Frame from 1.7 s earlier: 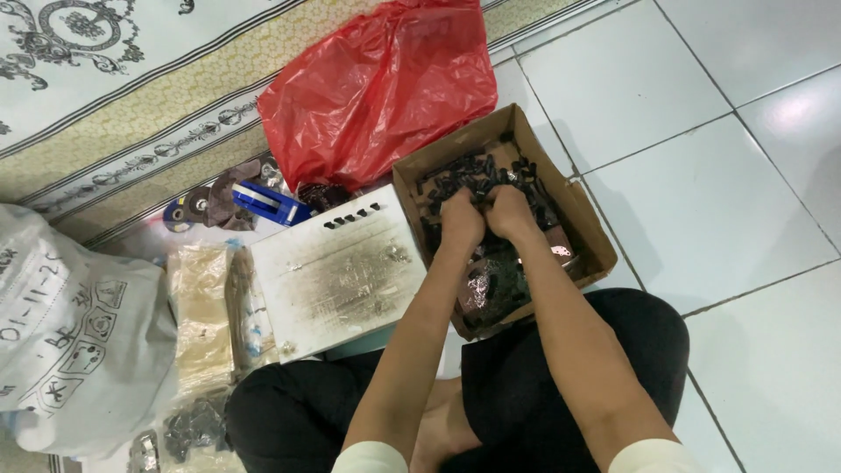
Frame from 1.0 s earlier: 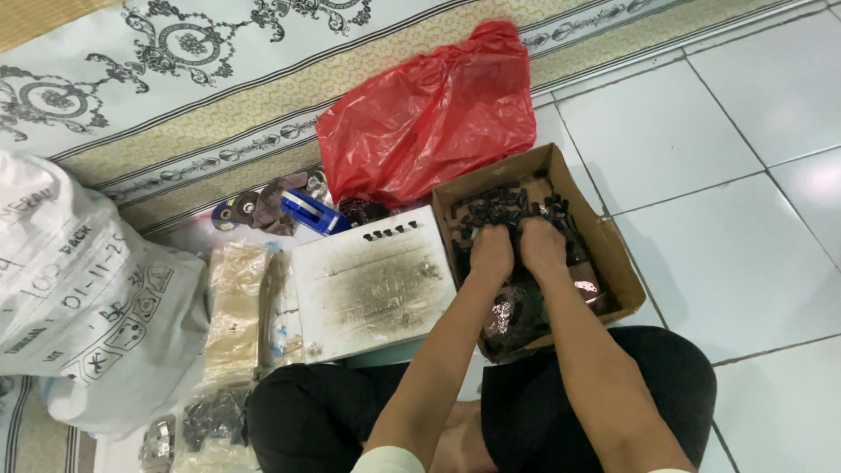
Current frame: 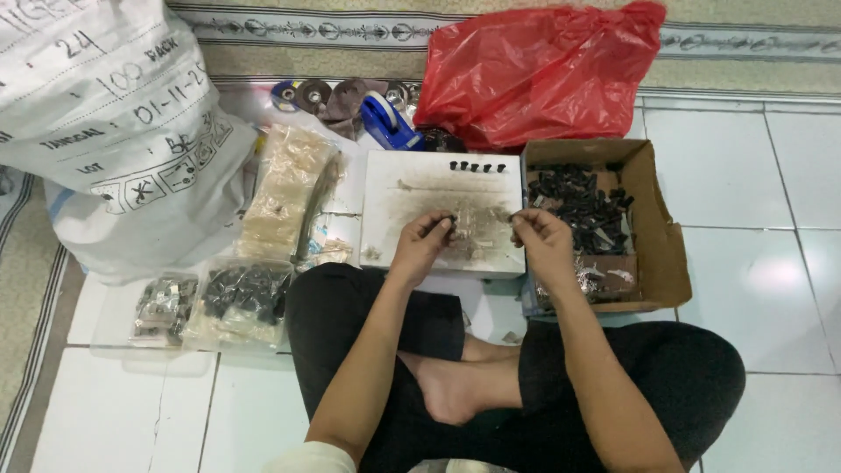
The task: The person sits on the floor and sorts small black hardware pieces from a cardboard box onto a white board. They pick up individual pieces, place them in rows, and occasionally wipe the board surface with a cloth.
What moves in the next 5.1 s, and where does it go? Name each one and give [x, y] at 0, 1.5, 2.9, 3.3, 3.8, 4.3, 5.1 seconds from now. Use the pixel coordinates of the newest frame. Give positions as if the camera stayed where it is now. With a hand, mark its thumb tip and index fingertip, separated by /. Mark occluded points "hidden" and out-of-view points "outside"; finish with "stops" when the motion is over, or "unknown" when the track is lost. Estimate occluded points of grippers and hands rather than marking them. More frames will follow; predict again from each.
small black hardware piece: [511, 217] [471, 232] [475, 229] [474, 233] [475, 229] [468, 208] [442, 169]
left hand: [449, 223]/[454, 218] [467, 233]/[471, 224] [469, 231]/[472, 222] [468, 233]/[472, 225] [468, 228]/[473, 220] [451, 218]/[450, 193] [448, 210]/[432, 182]
right hand: [517, 221]/[513, 218] [477, 232]/[473, 234] [482, 231]/[479, 230] [480, 235]/[477, 236] [484, 231]/[479, 230] [474, 208]/[474, 205] [447, 171]/[447, 166]

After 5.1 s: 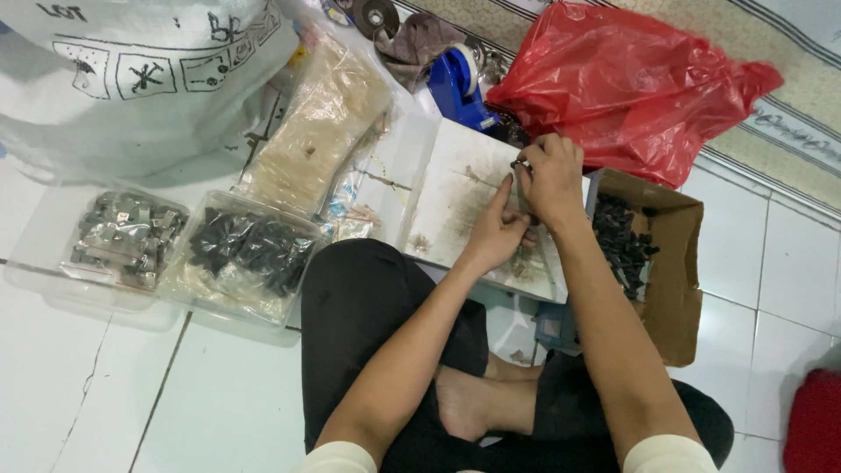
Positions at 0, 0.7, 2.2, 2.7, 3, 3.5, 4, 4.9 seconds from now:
left hand: [527, 218]/[512, 178] [534, 225]/[532, 233] [600, 223]/[597, 218] [626, 243]/[628, 241] [623, 246]/[621, 243] [600, 257]/[593, 259] [640, 267]/[630, 258] [549, 238]/[545, 225]
right hand: [521, 167]/[524, 162] [602, 218]/[606, 213] [653, 279]/[643, 276] [648, 256]/[639, 251] [641, 254]/[633, 253] [611, 255]/[606, 256] [642, 255]/[638, 252] [658, 250]/[664, 244]

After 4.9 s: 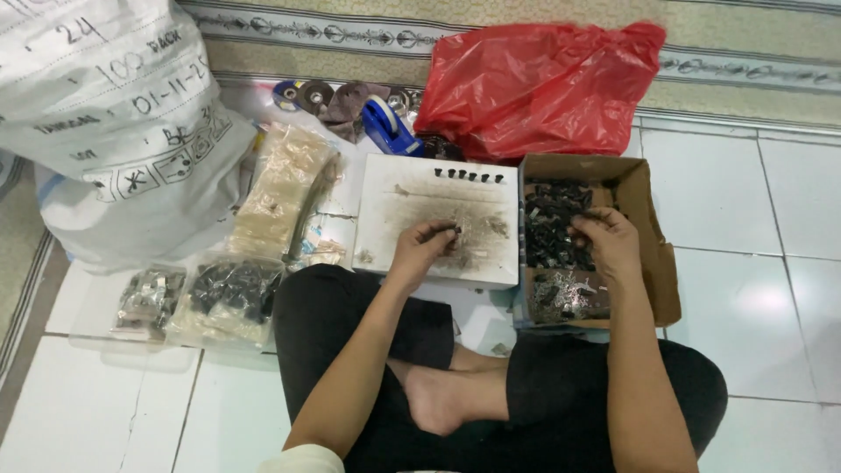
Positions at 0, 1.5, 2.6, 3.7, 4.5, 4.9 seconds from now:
small black hardware piece: [576, 222] [446, 213] [449, 215] [430, 170] stops
left hand: [456, 232]/[455, 223] [441, 212]/[444, 204] [440, 211]/[447, 203] [431, 204]/[417, 178] [442, 203]/[435, 193] [450, 204]/[434, 224]
right hand: [574, 220]/[582, 213] [450, 215]/[444, 211] [455, 217]/[450, 216] [438, 173]/[437, 168] [451, 166]/[451, 155] [569, 258]/[574, 248]

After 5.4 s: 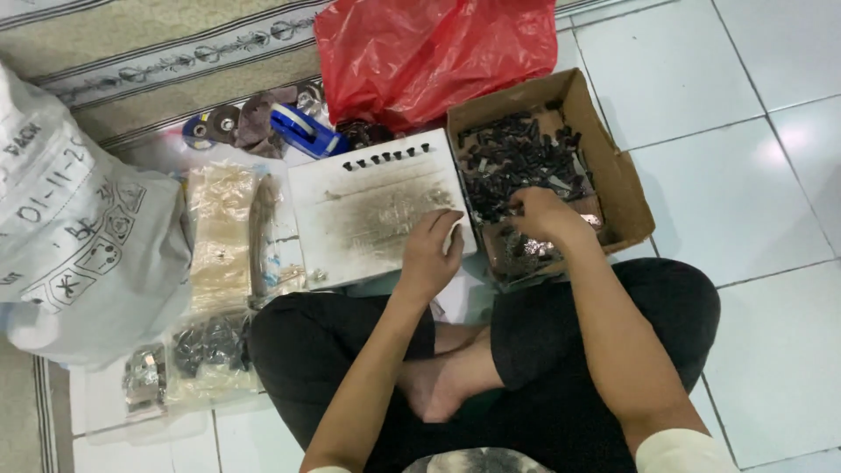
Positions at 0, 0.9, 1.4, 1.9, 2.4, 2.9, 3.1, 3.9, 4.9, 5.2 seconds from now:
small black hardware piece: hidden hidden hidden hidden hidden hidden [523, 165] [364, 208] [364, 211] [359, 205]
left hand: [457, 224]/[464, 211] [510, 168]/[510, 166] [529, 179]/[531, 170] [522, 182]/[523, 179] [523, 186]/[517, 177] [519, 186]/[521, 182] [483, 193]/[485, 182] [345, 214]/[348, 202] [358, 215]/[359, 204] [349, 208]/[351, 197]
right hand: [515, 217]/[516, 204] [535, 186]/[537, 179] [540, 166]/[540, 167] [530, 167]/[525, 164] [538, 175]/[532, 174] [536, 170]/[533, 170] [528, 166]/[527, 161] [371, 207]/[367, 209] [372, 214]/[368, 216] [366, 209]/[366, 201]

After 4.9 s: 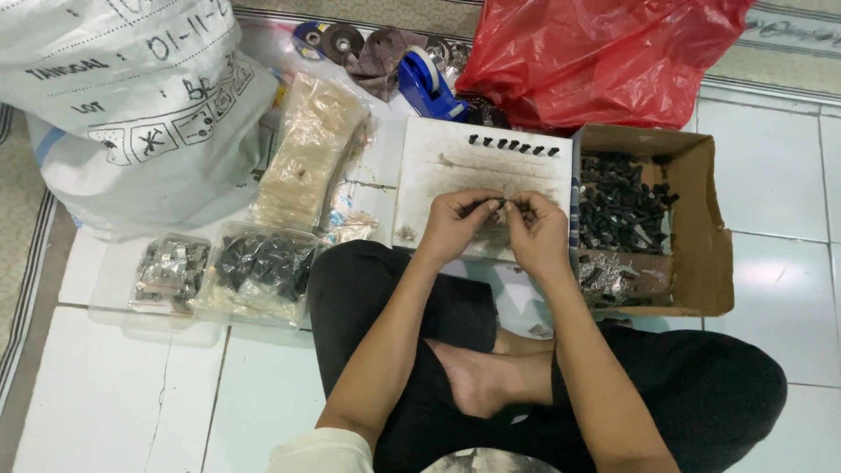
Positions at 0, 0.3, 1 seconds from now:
small black hardware piece: [503, 200] [500, 192] [462, 138]
left hand: [497, 201]/[502, 191] [493, 192]/[496, 181] [464, 176]/[446, 143]
right hand: [510, 205]/[505, 206] [505, 198]/[505, 191] [467, 138]/[468, 133]

